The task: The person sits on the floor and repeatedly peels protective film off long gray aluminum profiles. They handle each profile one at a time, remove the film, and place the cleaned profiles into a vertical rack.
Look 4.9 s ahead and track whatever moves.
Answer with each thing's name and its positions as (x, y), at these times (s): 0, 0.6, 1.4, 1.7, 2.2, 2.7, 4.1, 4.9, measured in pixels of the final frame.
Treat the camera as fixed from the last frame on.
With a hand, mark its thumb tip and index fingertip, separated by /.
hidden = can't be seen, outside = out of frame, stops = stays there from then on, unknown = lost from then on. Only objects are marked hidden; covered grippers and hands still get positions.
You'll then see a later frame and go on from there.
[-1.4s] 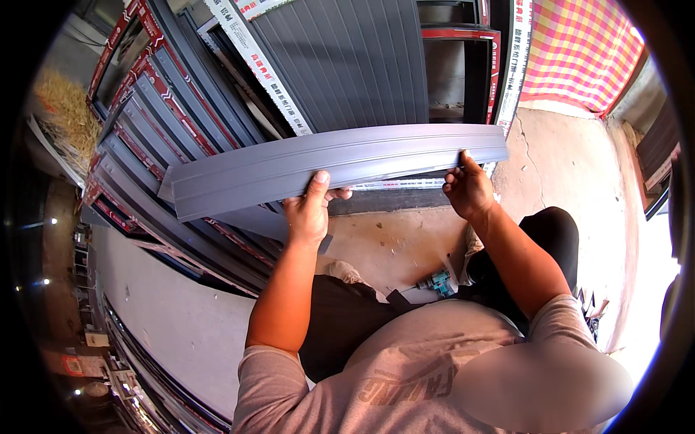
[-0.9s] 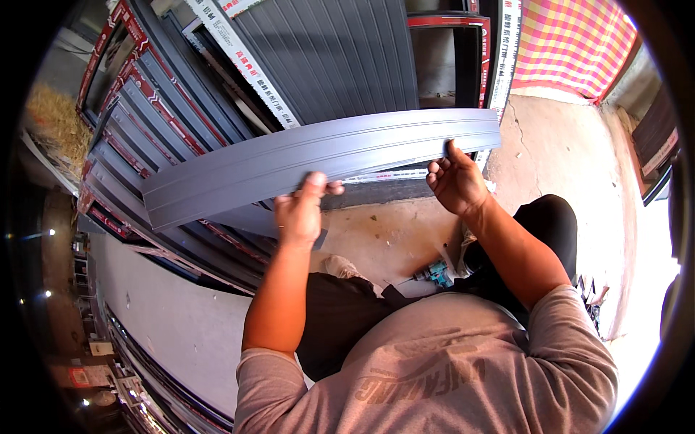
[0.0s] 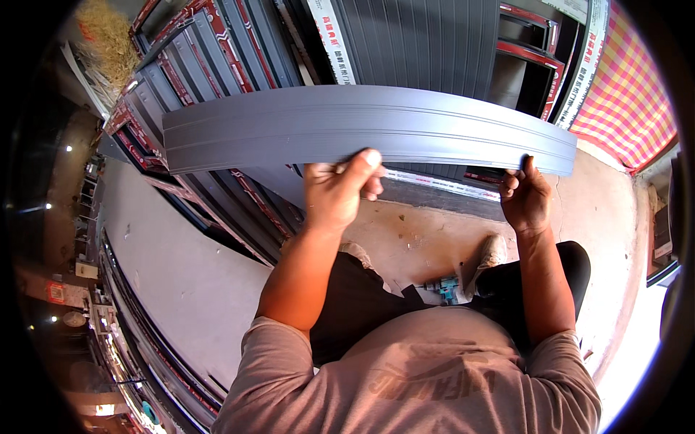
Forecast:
long gray ribbed aluminum profile: (369, 124) (397, 111) (385, 120) (411, 124) (411, 157) (437, 138) (426, 150) (401, 166)
left hand: (369, 154)/(371, 155) (255, 145)/(261, 151) (312, 137)/(313, 143) (306, 138)/(316, 129) (277, 138)/(304, 106) (303, 137)/(324, 117) (325, 148)/(338, 131) (352, 180)/(364, 162)
right hand: (534, 160)/(523, 157) (559, 158)/(548, 151) (521, 163)/(511, 163) (520, 164)/(510, 163) (513, 190)/(503, 142) (528, 178)/(502, 158) (518, 169)/(507, 164) (524, 164)/(496, 174)

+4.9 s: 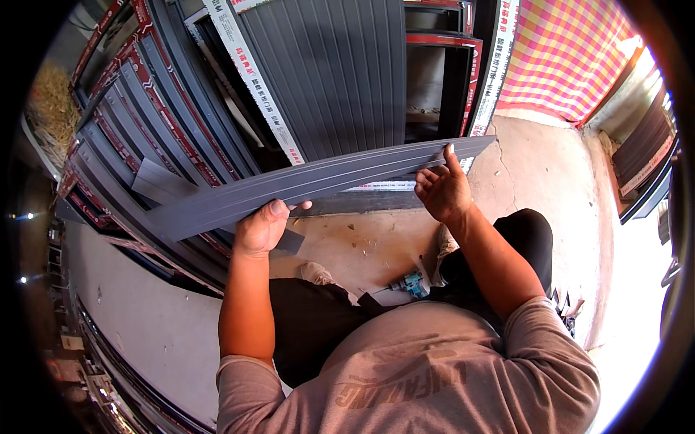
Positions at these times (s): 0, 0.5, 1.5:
left hand: (277, 204)/(286, 184) (290, 198)/(297, 175) (302, 214)/(311, 181)
right hand: (453, 146)/(428, 163) (450, 145)/(434, 161) (457, 145)/(444, 140)

